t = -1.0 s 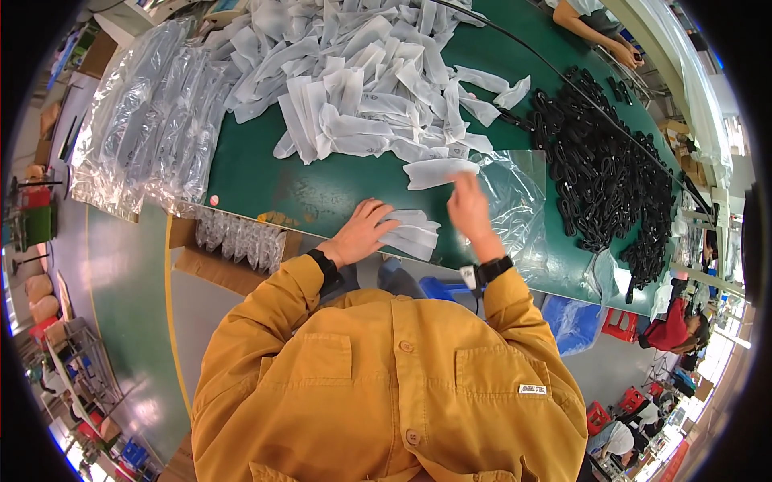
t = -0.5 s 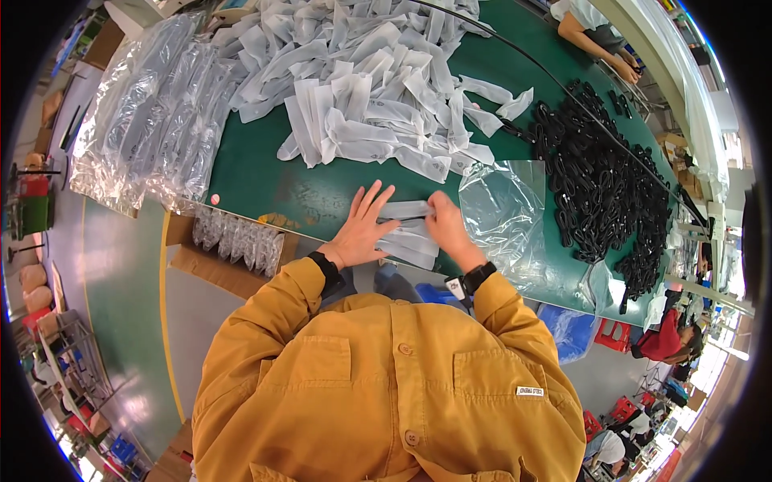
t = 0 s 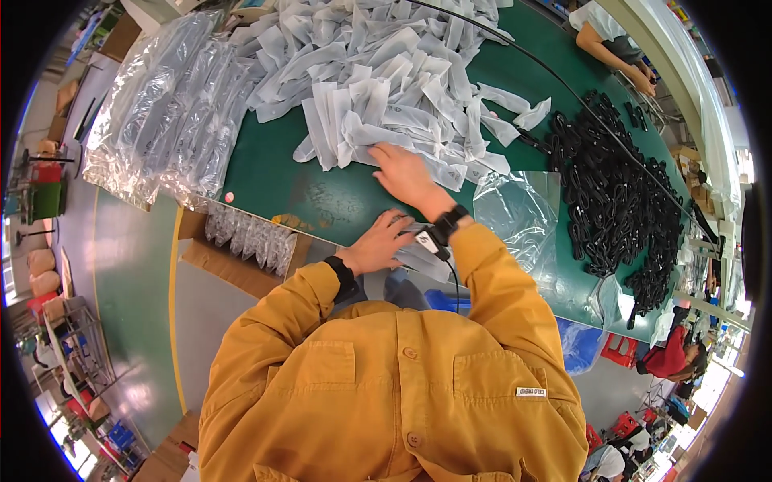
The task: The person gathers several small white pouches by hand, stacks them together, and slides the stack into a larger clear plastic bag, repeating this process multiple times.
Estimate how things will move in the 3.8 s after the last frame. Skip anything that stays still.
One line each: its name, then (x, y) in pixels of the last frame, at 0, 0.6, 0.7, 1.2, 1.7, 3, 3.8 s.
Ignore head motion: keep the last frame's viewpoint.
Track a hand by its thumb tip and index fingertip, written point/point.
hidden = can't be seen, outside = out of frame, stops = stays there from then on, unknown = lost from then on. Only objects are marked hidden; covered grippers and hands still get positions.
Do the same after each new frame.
stack of white pouches: (422, 255) (418, 256) (420, 252) (421, 236) (413, 220) (517, 214) (567, 235)
clear plastic bag: (519, 219) (519, 219) (519, 219) (519, 219) (519, 219) (518, 227) (562, 237)
small white pouch: (376, 157) (417, 195) (419, 209) (426, 208) hidden hidden hidden
left hand: (396, 264)/(415, 234) (395, 265)/(411, 230) (398, 257)/(415, 224) (394, 247)/(411, 214) (390, 236)/(410, 207) (529, 303)/(540, 308) (464, 225)/(468, 216)
right hand: (376, 172)/(374, 155) (437, 206)/(443, 206) (438, 215)/(442, 215) (428, 235)/(447, 201) (407, 241)/(414, 200) (497, 230)/(527, 216) (572, 323)/(571, 318)

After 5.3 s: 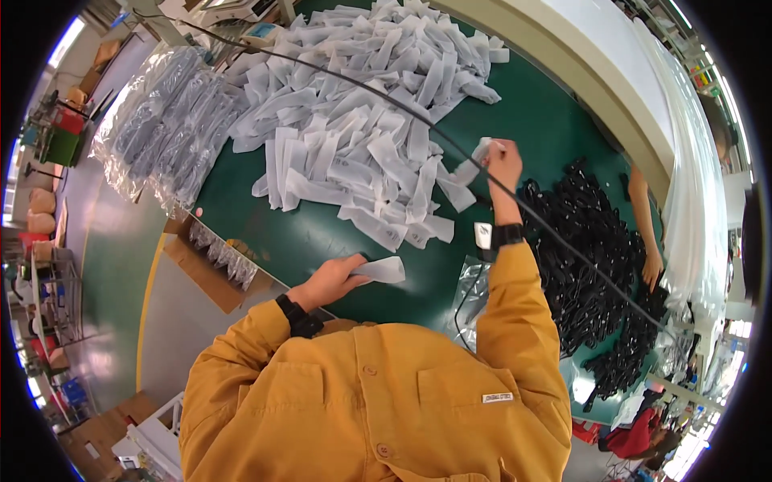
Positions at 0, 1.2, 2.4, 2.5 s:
left hand: (367, 280)/(363, 267) (343, 283)/(351, 268) (336, 290)/(343, 276) (334, 293)/(342, 279)
right hand: (489, 143)/(490, 142) (359, 221)/(358, 215) (433, 189)/(419, 168) (433, 194)/(417, 170)

